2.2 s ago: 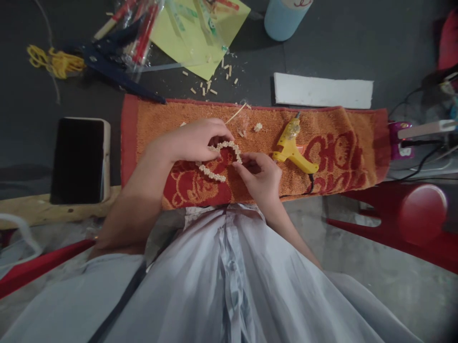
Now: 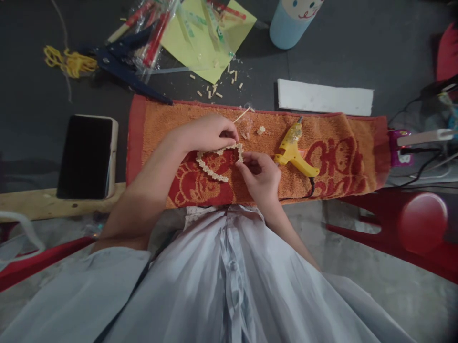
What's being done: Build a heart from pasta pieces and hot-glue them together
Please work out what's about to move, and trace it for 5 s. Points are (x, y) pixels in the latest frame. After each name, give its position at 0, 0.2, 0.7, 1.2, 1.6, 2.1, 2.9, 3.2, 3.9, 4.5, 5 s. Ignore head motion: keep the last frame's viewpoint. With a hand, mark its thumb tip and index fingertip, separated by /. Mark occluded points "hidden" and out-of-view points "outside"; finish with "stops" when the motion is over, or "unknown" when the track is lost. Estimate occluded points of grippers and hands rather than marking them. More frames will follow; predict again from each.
right hand: (239, 162)/(241, 158) (239, 162)/(241, 158) (239, 162)/(241, 158) (239, 164)/(241, 160) (240, 165)/(240, 161) (239, 164)/(239, 161) (238, 164)/(239, 160) (237, 165)/(238, 160) (237, 169)/(238, 160) stops

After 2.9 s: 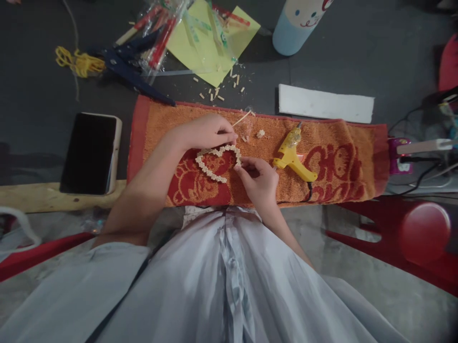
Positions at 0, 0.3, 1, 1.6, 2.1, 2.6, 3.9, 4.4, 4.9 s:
right hand: (237, 166)/(238, 162) (236, 167)/(237, 162) (235, 171)/(237, 162) (237, 174)/(238, 165) (237, 174)/(240, 167) (239, 172)/(242, 168) (266, 157)/(264, 152) (232, 153)/(233, 152) (236, 148)/(233, 151)

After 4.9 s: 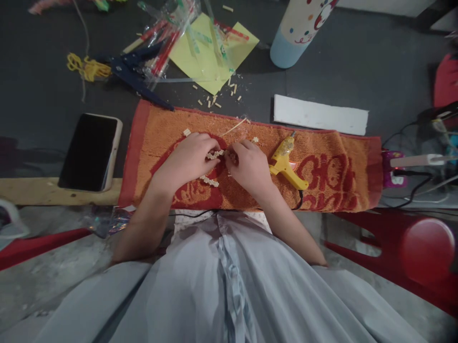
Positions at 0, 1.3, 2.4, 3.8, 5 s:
yellow hot glue gun: (283, 160) (283, 160) (283, 160) (288, 172) (253, 169)
left hand: (218, 158)/(216, 156) (220, 155)/(219, 154) (223, 154)/(229, 149) stops
right hand: (230, 154)/(228, 156) (236, 155)/(227, 153) (240, 152)/(236, 151) (279, 182)/(274, 185) (244, 180)/(248, 191)

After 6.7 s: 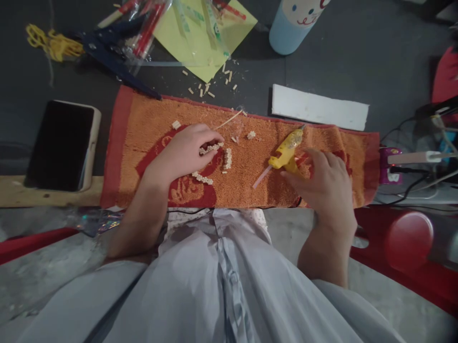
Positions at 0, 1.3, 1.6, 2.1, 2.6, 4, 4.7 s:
left hand: (217, 149)/(223, 143) (213, 149)/(213, 148) (212, 148)/(212, 148) (212, 149)/(211, 149) (213, 149)/(212, 149) (212, 149)/(213, 150) (178, 151)/(186, 150)
right hand: (286, 168)/(300, 151) (221, 140)/(219, 146) (223, 142)/(220, 148) (224, 141)/(222, 148) (223, 141)/(220, 150) (226, 142)/(221, 151) (240, 151)/(233, 152)

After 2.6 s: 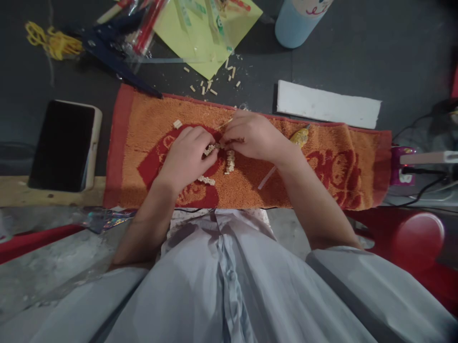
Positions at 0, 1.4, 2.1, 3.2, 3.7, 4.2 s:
left hand: (215, 148)/(214, 149) (214, 149)/(215, 150) (180, 152)/(187, 150) (173, 160)/(182, 159) stops
right hand: (226, 141)/(223, 149) (229, 142)/(223, 150) (243, 151)/(236, 152) (224, 174)/(230, 152) (227, 170)/(232, 152) (226, 170)/(229, 153)

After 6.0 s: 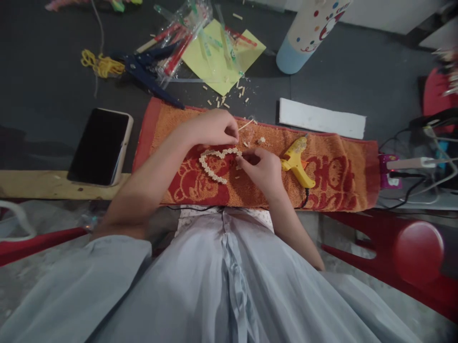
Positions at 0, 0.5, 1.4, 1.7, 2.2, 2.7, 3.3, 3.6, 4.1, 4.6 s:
left hand: (234, 142)/(235, 144) (233, 149)/(234, 151) (236, 146)/(234, 151) (237, 144)/(234, 150) (237, 145)/(235, 149) (237, 144)/(234, 150) (237, 144)/(235, 150) (236, 144)/(234, 149) (234, 139)/(234, 143) (207, 138)/(210, 138)
right hand: (238, 158)/(240, 157) (239, 158)/(239, 157) (239, 158)/(240, 157) (239, 158)/(241, 156) (239, 158)/(241, 156) (237, 158)/(240, 155) (238, 160)/(241, 158) (236, 161)/(239, 159) (245, 154)/(240, 152) (239, 154)/(232, 150)

